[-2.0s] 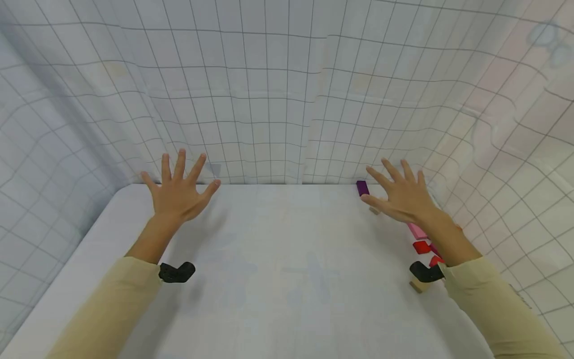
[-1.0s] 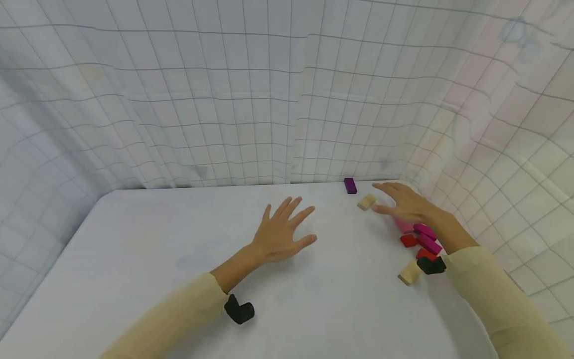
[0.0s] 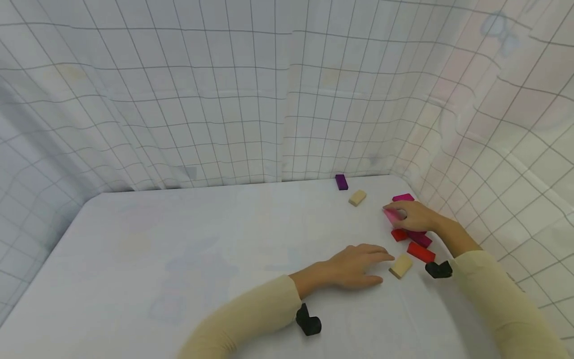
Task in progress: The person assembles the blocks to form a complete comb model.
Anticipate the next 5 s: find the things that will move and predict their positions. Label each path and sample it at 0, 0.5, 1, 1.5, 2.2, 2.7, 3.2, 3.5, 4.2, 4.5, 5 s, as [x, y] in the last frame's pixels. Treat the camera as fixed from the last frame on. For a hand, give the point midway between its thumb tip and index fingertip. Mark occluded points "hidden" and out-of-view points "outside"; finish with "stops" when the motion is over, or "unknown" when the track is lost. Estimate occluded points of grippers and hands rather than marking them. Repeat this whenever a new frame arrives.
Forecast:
plain wooden block: [401, 265] [397, 268] [394, 269] [389, 263] [344, 233] [305, 222] [273, 221] [262, 225] stops
light pink block: [393, 217] [393, 217] [394, 217] [393, 213] [376, 198] [350, 193] [316, 193] [302, 194] [272, 198] stops
left hand: [379, 269] [384, 272] [387, 269] [382, 264] [338, 235] [298, 223] [266, 223] [256, 227] [254, 226] [253, 228] [249, 228]
right hand: [379, 217] [380, 218] [381, 218] [380, 213] [363, 199] [338, 194] [305, 193] [290, 195] [260, 198] [258, 199] [262, 196]

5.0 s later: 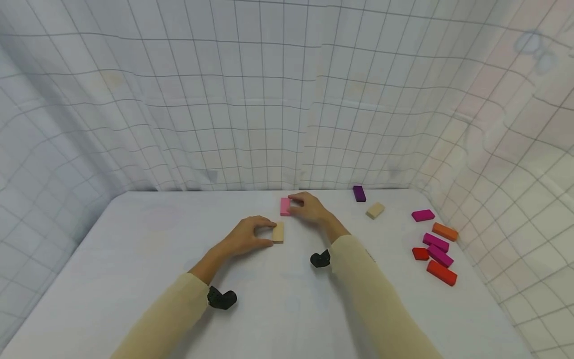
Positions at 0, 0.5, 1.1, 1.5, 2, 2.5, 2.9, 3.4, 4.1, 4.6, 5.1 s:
plain wooden block: [278, 232] [281, 225] stops
right hand: [279, 202] [277, 201] [276, 202] [277, 201] [283, 196] [297, 192] [317, 189] [348, 190] [367, 201] [368, 210] [366, 211]

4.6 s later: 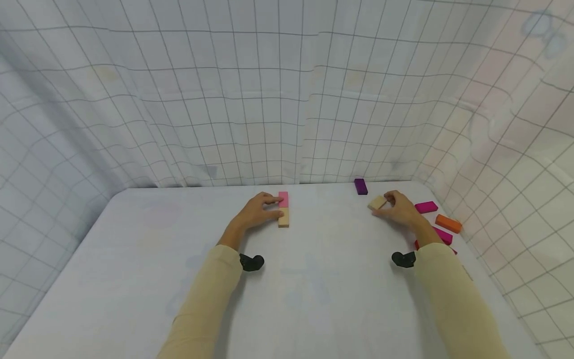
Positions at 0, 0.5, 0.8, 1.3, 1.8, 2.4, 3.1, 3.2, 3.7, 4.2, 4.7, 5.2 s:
plain wooden block: [377, 202] [376, 203] [372, 203] [356, 202] [334, 208] [310, 218] [292, 233] [290, 234] [285, 237] stops
right hand: [370, 204] [368, 205] [364, 203] [348, 203] [327, 209] [304, 219] [284, 233] [282, 234] [278, 237] stops

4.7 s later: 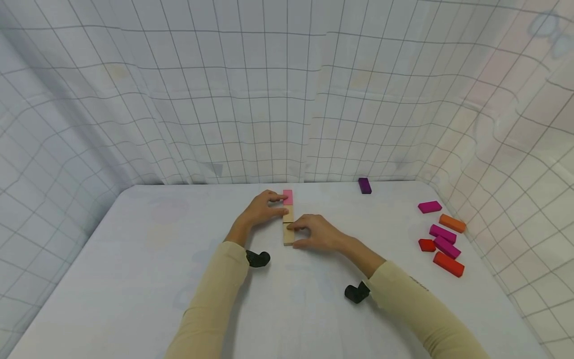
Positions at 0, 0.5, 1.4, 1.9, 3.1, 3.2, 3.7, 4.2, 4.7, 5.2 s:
small red square block: [427, 245] [427, 245] [427, 245] hidden [427, 244] [427, 245] [421, 242] [414, 235] [385, 232] [362, 231]
right hand: [281, 237] [281, 235] [315, 220] [350, 216] [407, 243] [411, 246] [406, 242] [399, 235] [374, 233] [351, 233]

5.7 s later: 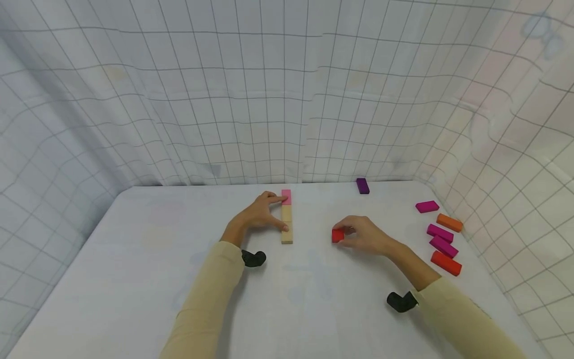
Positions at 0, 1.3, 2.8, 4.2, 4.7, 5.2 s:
small red square block: [338, 235] [294, 248] [287, 247] stops
right hand: [327, 237] [282, 250] [282, 249] [321, 241] [354, 242] [389, 245]

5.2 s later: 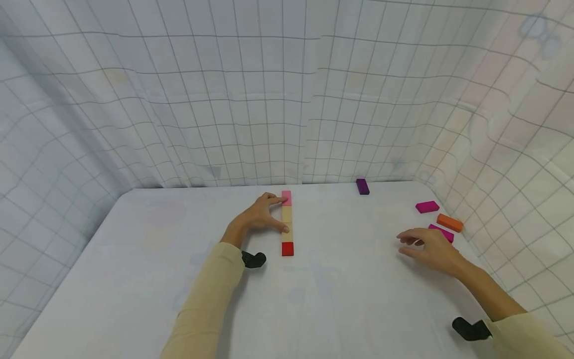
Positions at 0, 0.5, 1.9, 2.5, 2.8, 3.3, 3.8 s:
long red block: [446, 261] [446, 261] [435, 263] [410, 254] [396, 251] [368, 245] [340, 250]
left hand: [279, 213] [279, 213] [279, 213] [279, 213] [279, 213] [278, 211] [282, 226]
right hand: [389, 245] [417, 254] [421, 264] [397, 255] [383, 252] [354, 247] [326, 252]

